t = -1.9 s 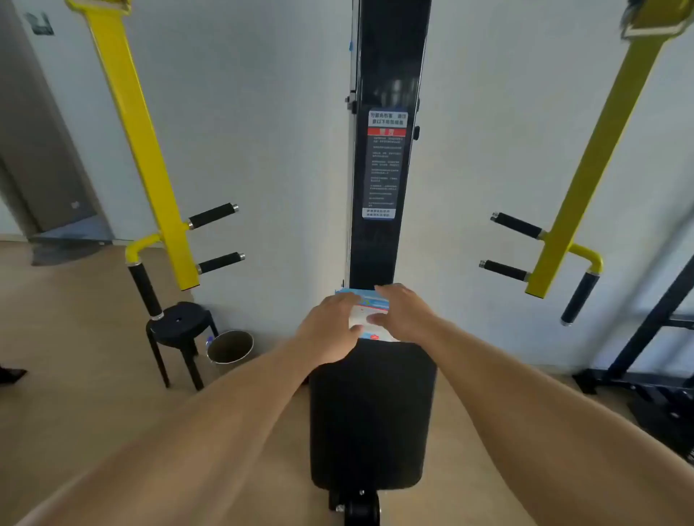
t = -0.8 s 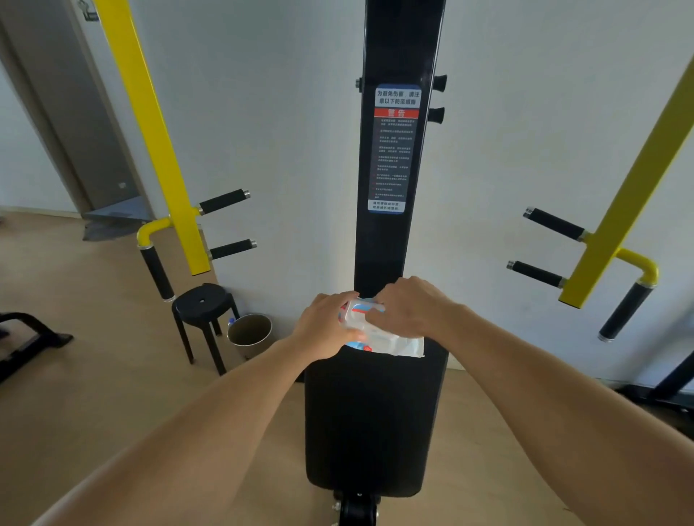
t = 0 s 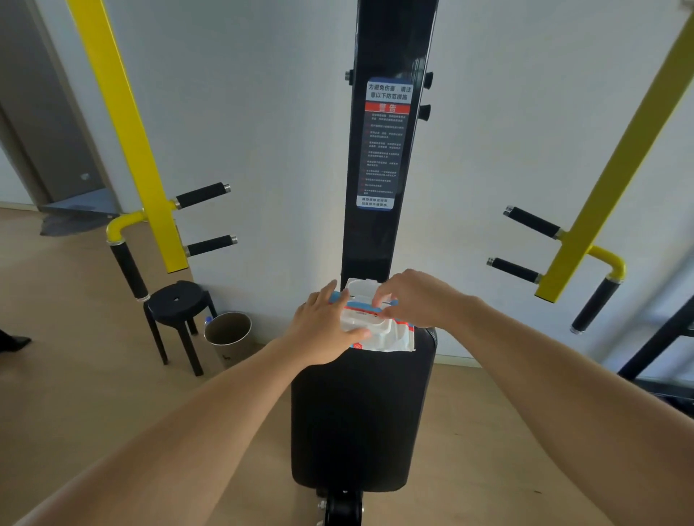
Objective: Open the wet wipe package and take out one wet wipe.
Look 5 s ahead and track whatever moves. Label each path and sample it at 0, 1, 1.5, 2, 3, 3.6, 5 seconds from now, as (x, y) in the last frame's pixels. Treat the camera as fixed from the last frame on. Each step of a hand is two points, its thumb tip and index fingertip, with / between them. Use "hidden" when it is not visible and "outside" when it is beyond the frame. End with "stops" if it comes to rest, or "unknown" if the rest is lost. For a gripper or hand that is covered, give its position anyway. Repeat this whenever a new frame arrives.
left hand: (367, 326)/(350, 284) (373, 324)/(360, 292) (360, 298)/(355, 295) (355, 305)/(347, 292) (368, 317)/(357, 289) (370, 319)/(360, 298) (369, 316)/(352, 287)
right hand: (379, 311)/(370, 301) (371, 308)/(373, 308) (358, 277)/(354, 282) (358, 301)/(355, 300) (379, 300)/(372, 299) (368, 297)/(363, 306) (373, 275)/(372, 284)

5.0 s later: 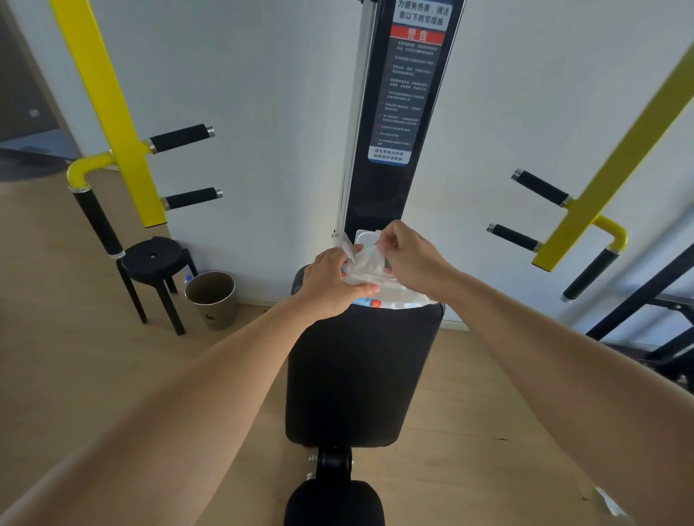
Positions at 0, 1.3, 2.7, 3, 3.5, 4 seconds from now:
white wet wipe: (368, 261) (363, 269) (373, 249) (375, 256) (379, 239) (388, 225)
right hand: (384, 239)/(382, 248) (367, 270)/(365, 269) (388, 223)/(384, 227) (385, 237)/(382, 223) (386, 190)/(376, 196) (430, 161)/(418, 163)

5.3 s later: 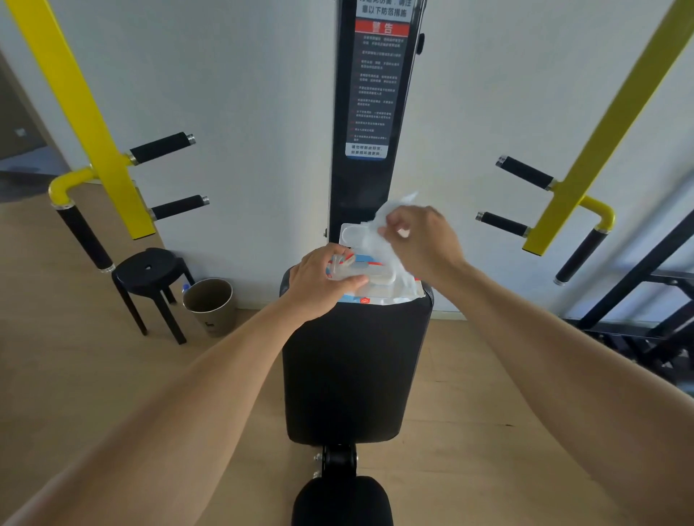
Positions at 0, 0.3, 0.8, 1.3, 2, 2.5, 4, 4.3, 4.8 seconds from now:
white wet wipe: (388, 230) (360, 235) (358, 240) (359, 238) (360, 247) (371, 252) (373, 252) (368, 257) (370, 261)
left hand: (362, 272)/(348, 255) (354, 258)/(346, 250) (354, 257)/(349, 254) (346, 256)/(347, 254) (345, 257)/(350, 260) (347, 247)/(348, 249) (347, 240)/(354, 247) (341, 243)/(351, 248) (346, 255)/(357, 249)
right hand: (383, 225)/(385, 229) (363, 241)/(368, 247) (365, 271)/(351, 251) (376, 247)/(374, 245) (361, 281)/(359, 248) (377, 237)/(370, 254) (401, 212)/(392, 220) (375, 219)/(372, 228) (384, 228)/(381, 232)

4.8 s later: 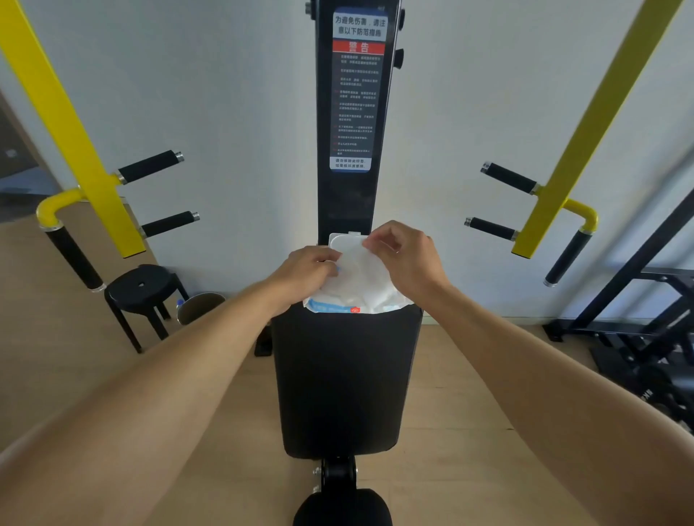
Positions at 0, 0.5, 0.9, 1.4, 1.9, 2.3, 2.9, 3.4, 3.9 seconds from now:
white wet wipe: (358, 271) (363, 262) (364, 254) (375, 250) (437, 240) (425, 281) (419, 286) (420, 288) hidden
left hand: (334, 266)/(345, 260) (339, 244)/(336, 257) (340, 236)/(331, 248) (332, 245)/(326, 257) (334, 265)/(323, 264) (344, 275)/(336, 255) (345, 280)/(323, 256) (343, 274)/(318, 256) (330, 274)/(310, 246)
right hand: (370, 239)/(368, 243) (390, 218)/(389, 224) (395, 212)/(394, 218) (427, 218)/(425, 223) (476, 193)/(472, 199) (368, 234)/(387, 258) (364, 241)/(381, 247) (360, 249)/(369, 266) (357, 279)/(364, 280)

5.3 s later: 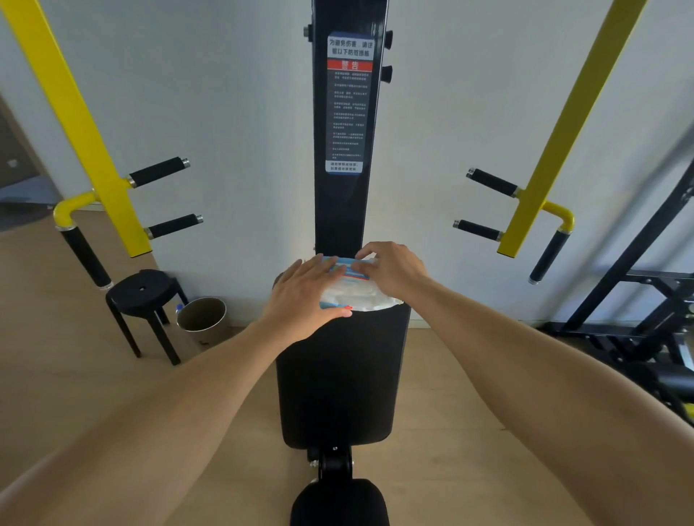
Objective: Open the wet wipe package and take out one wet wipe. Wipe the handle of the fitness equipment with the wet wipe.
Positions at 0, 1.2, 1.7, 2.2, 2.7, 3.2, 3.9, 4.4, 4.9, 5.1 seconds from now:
blue and white wet wipe package: (354, 285) (341, 277) (347, 277) (336, 276) (336, 276) (336, 276) (336, 276) (336, 276) hidden hidden
white wet wipe: hidden hidden (416, 289) (449, 293) (452, 398) (537, 405) (551, 268) (479, 171) (477, 180) (481, 179)
left hand: (350, 310)/(340, 265) (342, 293)/(333, 262) (350, 293)/(339, 256) (434, 301)/(413, 257) (428, 389)/(436, 389) (511, 383)/(526, 383) (514, 266)/(512, 265) (465, 174)/(461, 171) (469, 168)/(472, 169) (470, 168)/(473, 169)
right hand: (355, 259)/(357, 260) (350, 268)/(343, 261) (370, 239)/(371, 240) (419, 238)/(413, 241) (456, 377)/(449, 353) (546, 392)/(539, 406) (557, 255)/(550, 257) (480, 178)/(475, 168) (481, 183)/(482, 184) (497, 185)/(496, 181)

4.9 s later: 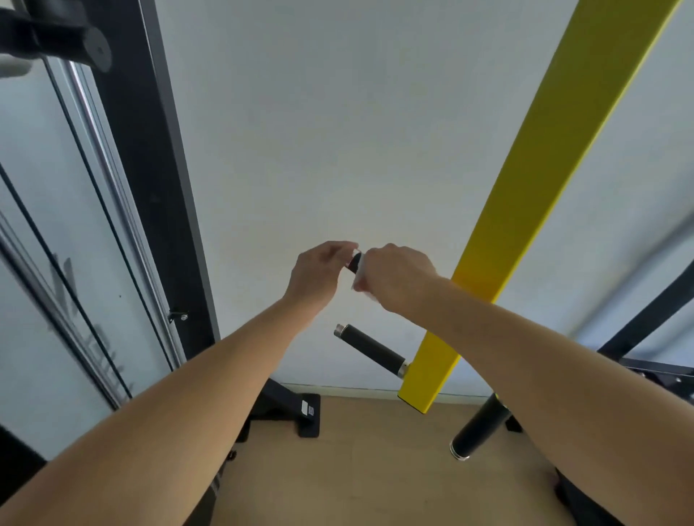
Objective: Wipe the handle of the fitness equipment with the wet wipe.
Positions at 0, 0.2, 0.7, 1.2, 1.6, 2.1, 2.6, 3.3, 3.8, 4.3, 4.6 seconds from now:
white wet wipe: (360, 272) (365, 273) (377, 275) (383, 289) (388, 300) (369, 298) (366, 293) (398, 324) (362, 284) (363, 364) (357, 332)
left hand: (348, 249)/(359, 249) (351, 249)/(361, 248) (351, 249)/(360, 250) (352, 252)/(358, 260) (346, 256)/(356, 257) (340, 255)/(355, 258) (338, 254)/(353, 257) (340, 253)/(353, 257) (338, 256)/(354, 257) (336, 330)/(338, 311) (337, 323)/(338, 320)
right hand: (366, 281)/(369, 280) (391, 289)/(393, 280) (376, 285)/(381, 265) (404, 295)/(399, 283) (390, 300)/(390, 283) (381, 287)/(382, 272) (375, 287)/(376, 259) (410, 305)/(406, 295) (367, 275)/(379, 273) (359, 342)/(350, 345) (369, 335)/(362, 310)

